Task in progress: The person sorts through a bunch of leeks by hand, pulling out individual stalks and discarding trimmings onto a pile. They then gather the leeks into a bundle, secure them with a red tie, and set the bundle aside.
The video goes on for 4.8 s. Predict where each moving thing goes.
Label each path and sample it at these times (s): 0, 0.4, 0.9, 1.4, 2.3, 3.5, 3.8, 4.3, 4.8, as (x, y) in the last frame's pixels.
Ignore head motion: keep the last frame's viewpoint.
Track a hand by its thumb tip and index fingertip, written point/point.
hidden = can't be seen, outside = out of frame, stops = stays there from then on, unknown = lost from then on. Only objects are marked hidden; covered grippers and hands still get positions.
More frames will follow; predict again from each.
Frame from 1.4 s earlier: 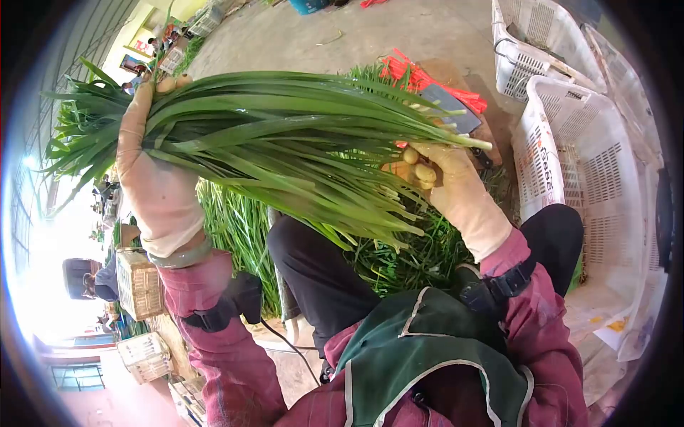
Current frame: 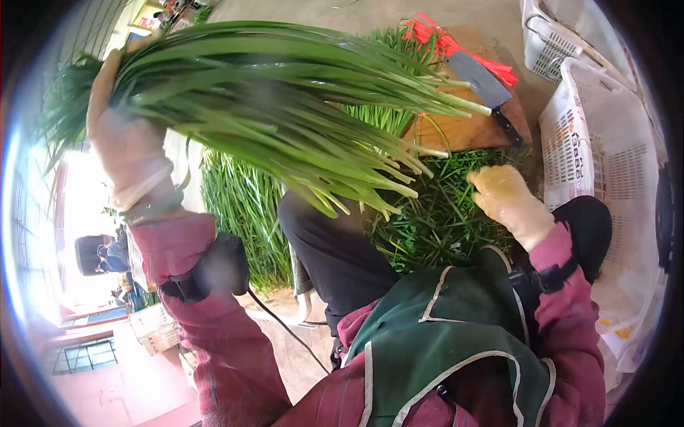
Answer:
bunch of long green leeks: (251, 96) (313, 82) (374, 70) (317, 57) (348, 66) (349, 107) (305, 76) (327, 61) (336, 58)
left hand: (147, 73)/(127, 48) outside outside (180, 21)/(184, 1) outside outside (141, 5)/outside (205, 2)/outside (230, 5)/outside
right hand: (478, 193)/(474, 182) (411, 165)/(401, 125) (440, 175)/(437, 135) (458, 142)/(444, 126) (507, 131)/(461, 131) (463, 231)/(461, 229) (424, 190)/(411, 166) (446, 150)/(426, 138) (435, 183)/(437, 187)

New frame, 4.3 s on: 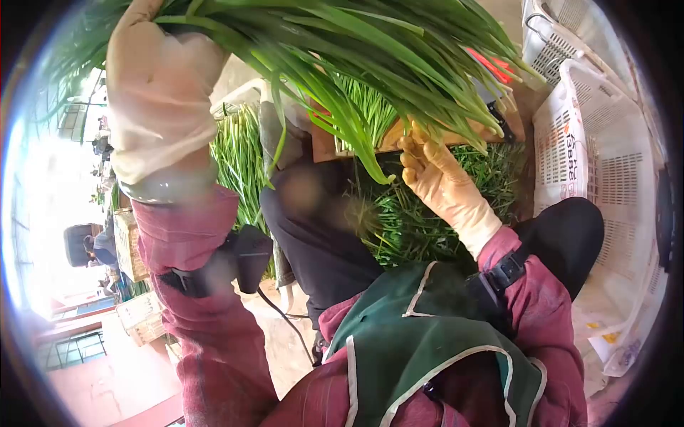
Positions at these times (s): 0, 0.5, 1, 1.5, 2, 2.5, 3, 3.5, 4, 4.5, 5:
bunch of long green leeks: (310, 45) (321, 43) (310, 56) (304, 57) (289, 54) (290, 26) (301, 15) (320, 29) (341, 58) (332, 71) (335, 81)
left hand: outside outside (213, 10)/outside (238, 24)/outside (174, 20)/(185, 5) (143, 10)/outside (115, 10)/outside (127, 11)/outside outside outside (190, 0)/outside
right hand: (436, 144)/(415, 130) (423, 178)/(424, 182) (445, 140)/(427, 140) (424, 182)/(423, 186) (434, 141)/(424, 126) (478, 93)/(460, 89) (480, 154)/(463, 110) (455, 172)/(437, 127) (430, 182)/(410, 168) (467, 164)/(445, 174) (430, 213)/(413, 183)

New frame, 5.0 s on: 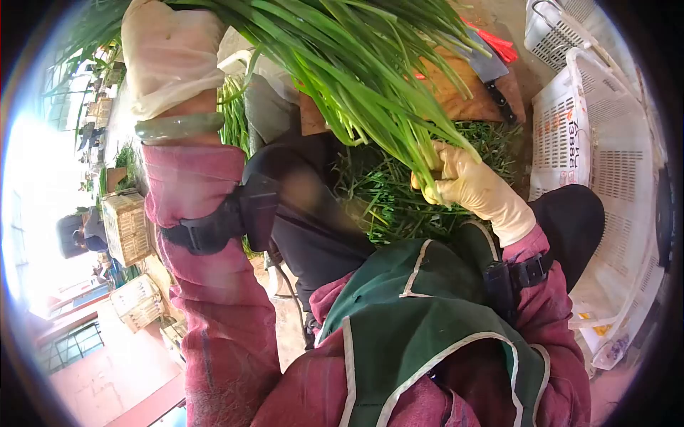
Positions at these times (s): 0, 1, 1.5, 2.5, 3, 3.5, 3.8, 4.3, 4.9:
bunch of long green leeks: (326, 45) (318, 10) (360, 18) (354, 27) (333, 39) (307, 17) (310, 2) (268, 12) (361, 3)
right hand: (429, 193)/(410, 159) (440, 118)/(425, 110) (454, 111)/(445, 109) (438, 126)/(428, 120) (422, 137)/(412, 130) (431, 134)/(420, 123) (438, 127)/(430, 123) (422, 184)/(420, 171) (452, 122)/(442, 122)

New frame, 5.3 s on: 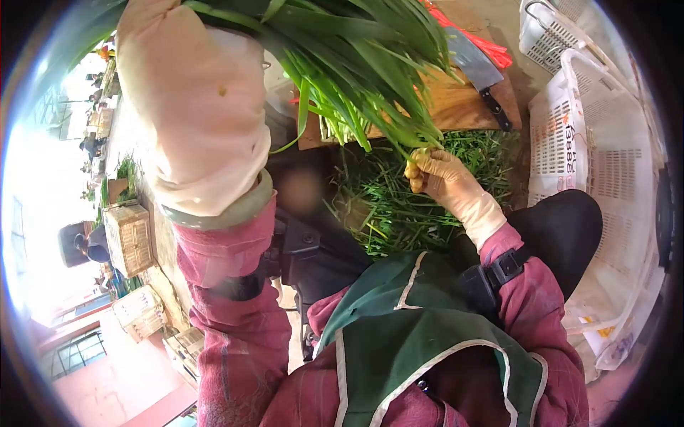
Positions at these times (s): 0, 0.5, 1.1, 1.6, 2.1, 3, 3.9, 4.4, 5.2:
bunch of long green leeks: (326, 45) (252, 29) (306, 35) (289, 45) (254, 34) (281, 60) (229, 57) (236, 38) (260, 67)
right hand: (418, 160)/(414, 164) (405, 174)/(404, 140) (443, 131)/(431, 120) (432, 151)/(421, 131) (453, 139)/(451, 121) (434, 189)/(403, 160) (505, 122)/(498, 111) (469, 132)/(465, 122) (450, 160)/(453, 149)

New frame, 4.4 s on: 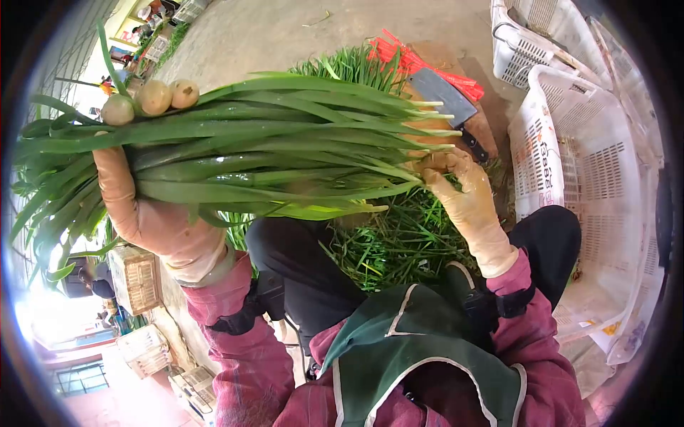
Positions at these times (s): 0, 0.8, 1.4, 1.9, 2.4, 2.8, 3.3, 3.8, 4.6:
bunch of long green leeks: (240, 147) (257, 148) (265, 150) (264, 148) (221, 129) (248, 151) (288, 146) (279, 154) (224, 164)
left hand: (98, 158)/(125, 116) (168, 104)/(201, 85) (190, 116)/(219, 106) (198, 123)/(218, 108) (109, 148)/(130, 117) (115, 161)/(129, 139) (158, 133)/(182, 112) (173, 129)/(195, 117) (98, 195)/(112, 182)
right hand: (429, 176)/(426, 167) (415, 202)/(418, 192) (431, 210)/(413, 200) (428, 181)/(417, 164) (448, 229)/(442, 229) (434, 165)/(424, 163) (434, 161)/(424, 152) (422, 178)/(409, 179) (413, 205)/(406, 189)

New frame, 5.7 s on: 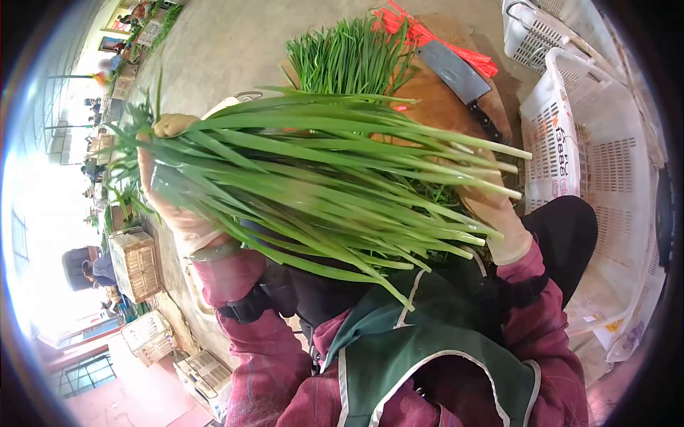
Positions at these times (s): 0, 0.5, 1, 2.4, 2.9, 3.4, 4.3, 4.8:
bunch of long green leeks: (294, 176) (268, 192) (265, 200) (324, 190) (291, 188) (265, 220) (220, 253) (243, 244)
left hand: (140, 144)/(155, 134) (114, 174)/(124, 165) (104, 218)/(116, 195) (207, 195)/(249, 177) (188, 210)/(230, 190) (168, 240)/(208, 218) (88, 275)/(105, 283) (104, 255)/(115, 257)
right hand: (468, 174)/(444, 139) (452, 174)/(443, 151) (463, 153)/(451, 147) (439, 151)/(435, 145) (432, 150)/(425, 147) (417, 177)/(411, 169) (456, 168)/(450, 159) (408, 201)/(395, 181)

